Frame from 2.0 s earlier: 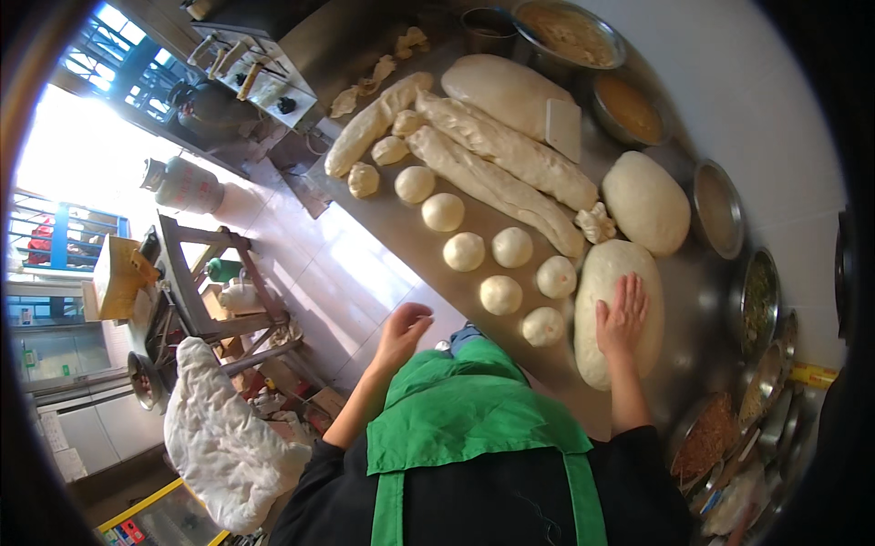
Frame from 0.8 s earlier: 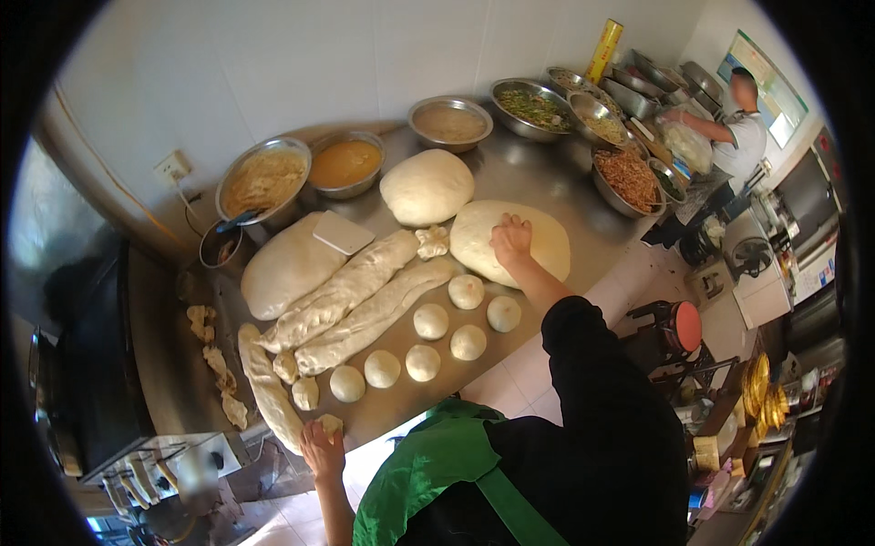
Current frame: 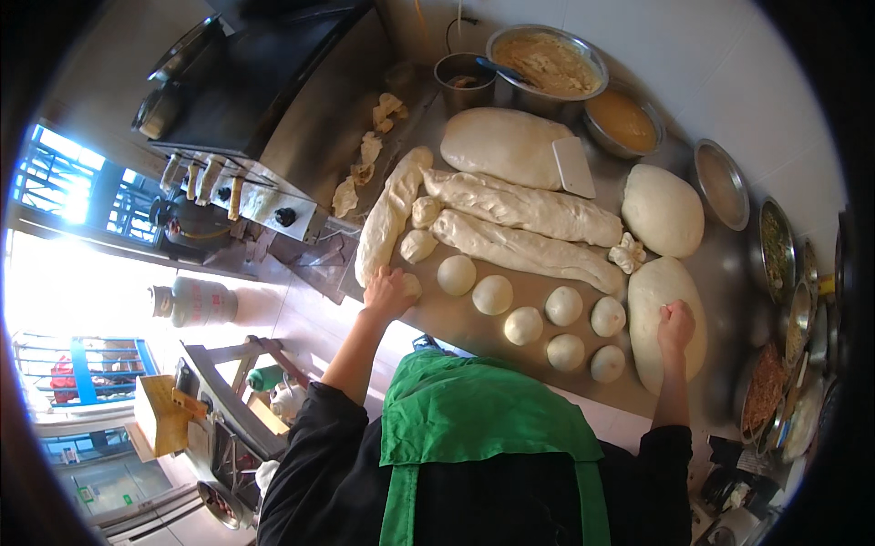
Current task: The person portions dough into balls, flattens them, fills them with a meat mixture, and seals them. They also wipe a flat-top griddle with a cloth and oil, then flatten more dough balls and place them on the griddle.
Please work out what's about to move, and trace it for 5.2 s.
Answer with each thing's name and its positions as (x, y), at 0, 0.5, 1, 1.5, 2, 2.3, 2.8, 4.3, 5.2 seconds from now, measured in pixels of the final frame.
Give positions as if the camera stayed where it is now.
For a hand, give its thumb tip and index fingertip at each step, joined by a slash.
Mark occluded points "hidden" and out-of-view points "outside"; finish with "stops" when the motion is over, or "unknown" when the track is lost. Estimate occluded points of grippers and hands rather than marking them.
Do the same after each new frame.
left hand: (413, 300)/(401, 280) (418, 306)/(408, 281) (420, 308)/(412, 285) (408, 291)/(398, 268) (415, 307)/(403, 280) (401, 322)/(386, 301) (355, 313)/(351, 300) (291, 331)/(292, 328) (284, 305)/(284, 300)
right hand: (663, 308)/(669, 310) (672, 312)/(674, 314) (676, 313)/(679, 314) (670, 312)/(675, 314) (674, 306)/(678, 307) (676, 304)/(679, 304) (674, 318)/(677, 316) (396, 140)/(396, 139) (385, 172)/(385, 169)

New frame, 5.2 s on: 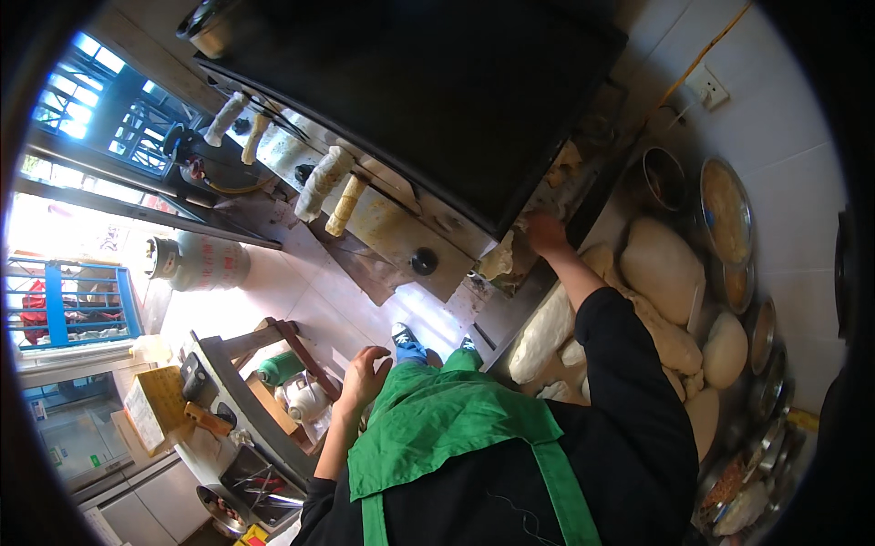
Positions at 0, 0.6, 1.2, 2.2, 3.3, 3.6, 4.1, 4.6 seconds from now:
oil-stained white cloth: (521, 225) (490, 343) (438, 364) (383, 344) (420, 299) (487, 284) (671, 169) (658, 184)
left hand: (389, 363)/(387, 354) (478, 312)/(479, 303) (435, 324)/(433, 318) (407, 331)/(404, 305) (417, 308)/(417, 288) (399, 297)/(408, 289) (372, 311)/(372, 307) (367, 328)/(365, 326)
right hand: (529, 225)/(527, 220) (507, 331)/(501, 308) (471, 336)/(473, 320) (425, 329)/(427, 315) (427, 315)/(435, 299) (494, 290)/(500, 285) (672, 186)/(671, 182) (665, 186)/(664, 185)

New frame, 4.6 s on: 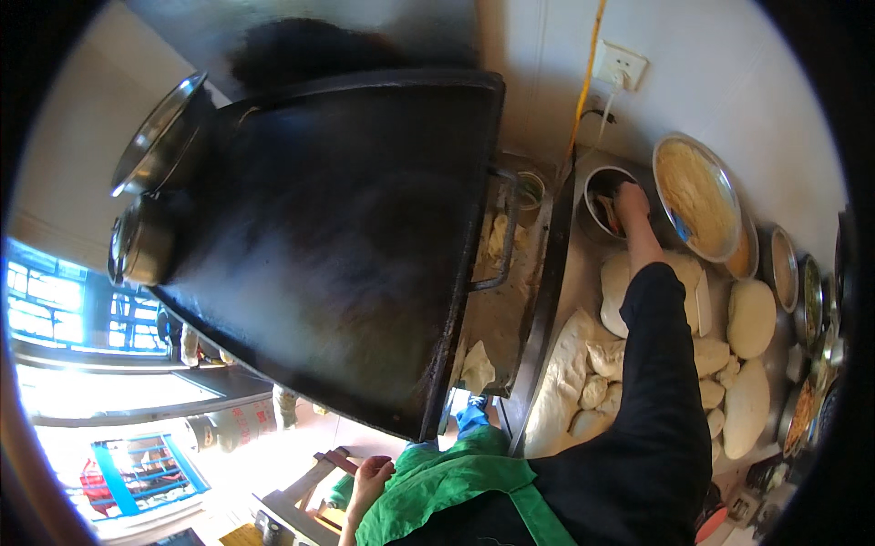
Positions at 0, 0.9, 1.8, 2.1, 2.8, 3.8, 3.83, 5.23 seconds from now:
oil-stained white cloth: (614, 207) (385, 82) (265, 224) (271, 132) (327, 102) (270, 298) (271, 284) (306, 315)
left hand: (390, 464)/(390, 460) (350, 435)/(354, 433) (312, 417)/(314, 416) (312, 433)/(314, 433) (311, 435)/(313, 435) (316, 420)/(319, 422) (314, 417)/(318, 419) (370, 485)/(372, 483)
right hand: (623, 194)/(622, 193) (371, 90)/(379, 74) (244, 221)/(246, 224) (251, 146)/(271, 143) (305, 110)/(310, 107) (248, 279)/(244, 281) (250, 267)/(246, 269) (298, 333)/(296, 328)

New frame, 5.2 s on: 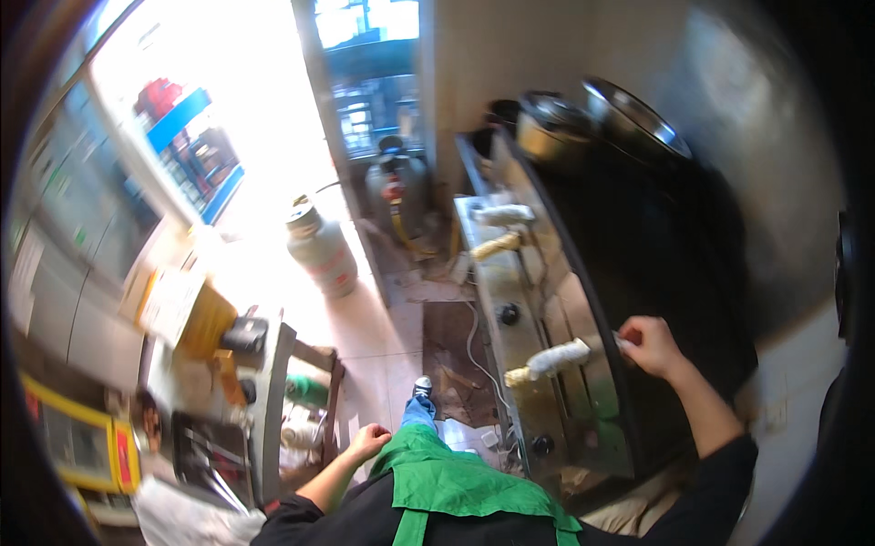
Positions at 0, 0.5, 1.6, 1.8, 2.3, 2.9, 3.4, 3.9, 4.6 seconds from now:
oil-stained white cloth: (622, 343) (648, 355) (623, 348) (623, 348) (623, 348) (623, 348) (623, 348) (623, 348) (611, 336)
smartphone in orange case: (228, 377) (228, 377) (235, 371) (221, 366) (279, 381) (216, 371) (224, 368) (227, 370) hidden
left hand: (391, 437)/(388, 436) (352, 424)/(352, 421) (256, 382)/(222, 368) (243, 378)/(210, 362) (294, 408)/(263, 359) (239, 381)/(207, 369) (246, 379)/(214, 365) (241, 379)/(210, 365) (405, 431)/(411, 414)
right hand: (620, 347)/(621, 342) (636, 346)/(641, 339) (450, 319)/(443, 307) (366, 347)/(363, 339) (306, 331)/(285, 351) (382, 365)/(372, 366) (373, 381)/(368, 380) (419, 392)/(421, 383) (614, 344)/(612, 342)

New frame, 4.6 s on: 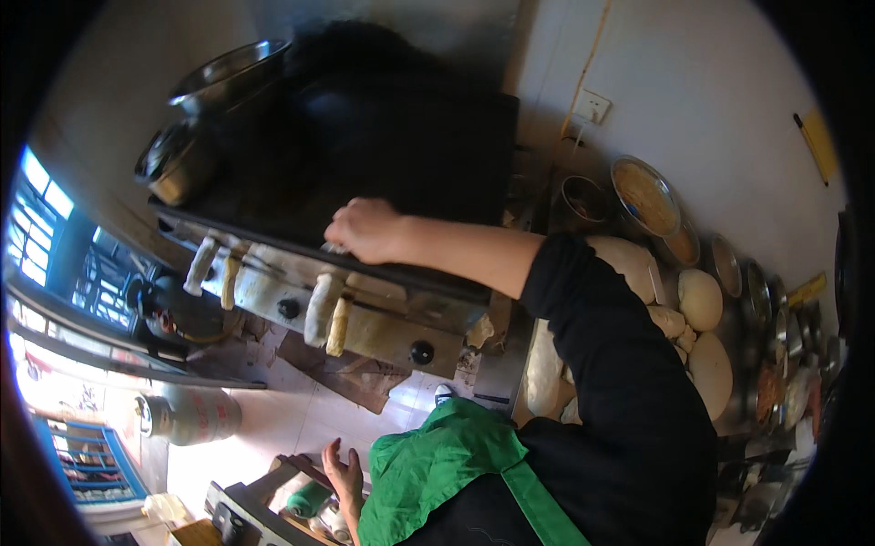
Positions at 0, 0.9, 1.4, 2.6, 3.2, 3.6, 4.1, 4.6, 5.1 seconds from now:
oil-stained white cloth: (335, 246) (569, 202) (565, 206) (436, 156) (435, 134) (452, 198) (493, 118) (458, 161) (394, 241)
left hand: (352, 455)/(337, 442) (379, 432)/(371, 420) (376, 436)/(366, 428) (353, 450)/(345, 443) (368, 445)/(361, 438) (374, 446)/(366, 440) (361, 437)/(354, 433) (362, 410)/(357, 405) (361, 442)/(355, 438)
right hand: (349, 245)/(347, 245) (572, 206)/(576, 200) (571, 210)/(572, 205) (440, 157)/(438, 154) (444, 131)/(441, 132) (466, 197)/(461, 193) (500, 120)/(499, 117) (468, 159)/(466, 156) (412, 233)/(405, 228)

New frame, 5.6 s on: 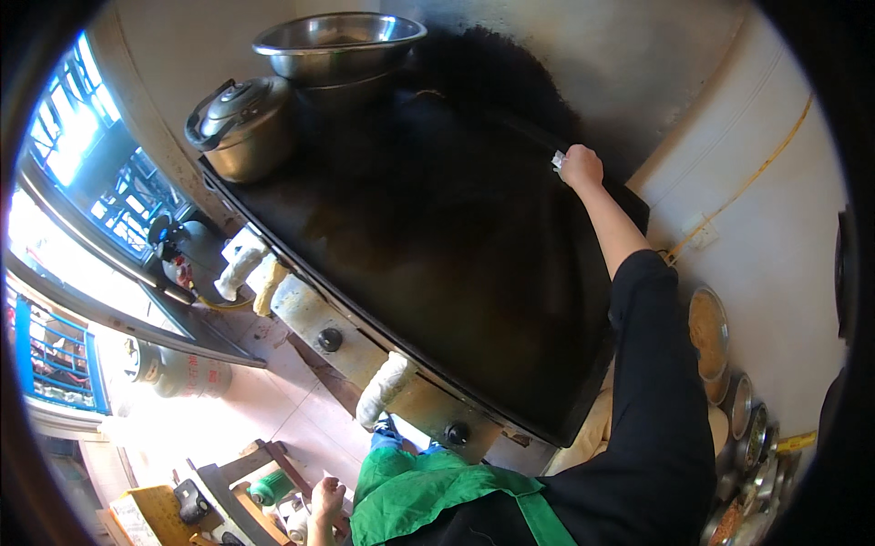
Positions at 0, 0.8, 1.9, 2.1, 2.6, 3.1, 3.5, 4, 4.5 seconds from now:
oil-stained white cloth: (558, 161) (476, 179) (468, 112) (442, 102) (315, 218) (348, 149) (335, 254) (523, 348) (644, 352)
left hand: (344, 485)/(337, 480) (284, 417)/(283, 414) (288, 425)/(287, 424) (286, 425)/(286, 424) (298, 402)/(297, 399) (293, 421)/(292, 418) (289, 399)/(289, 395) (320, 423)/(318, 416) (349, 457)/(344, 447)
right hand: (564, 162)/(567, 161) (477, 191)/(480, 180) (465, 108)/(477, 106) (440, 103)/(447, 100) (328, 215)/(323, 208) (356, 153)/(356, 147) (348, 257)/(338, 255) (535, 345)/(526, 340) (654, 362)/(652, 335)

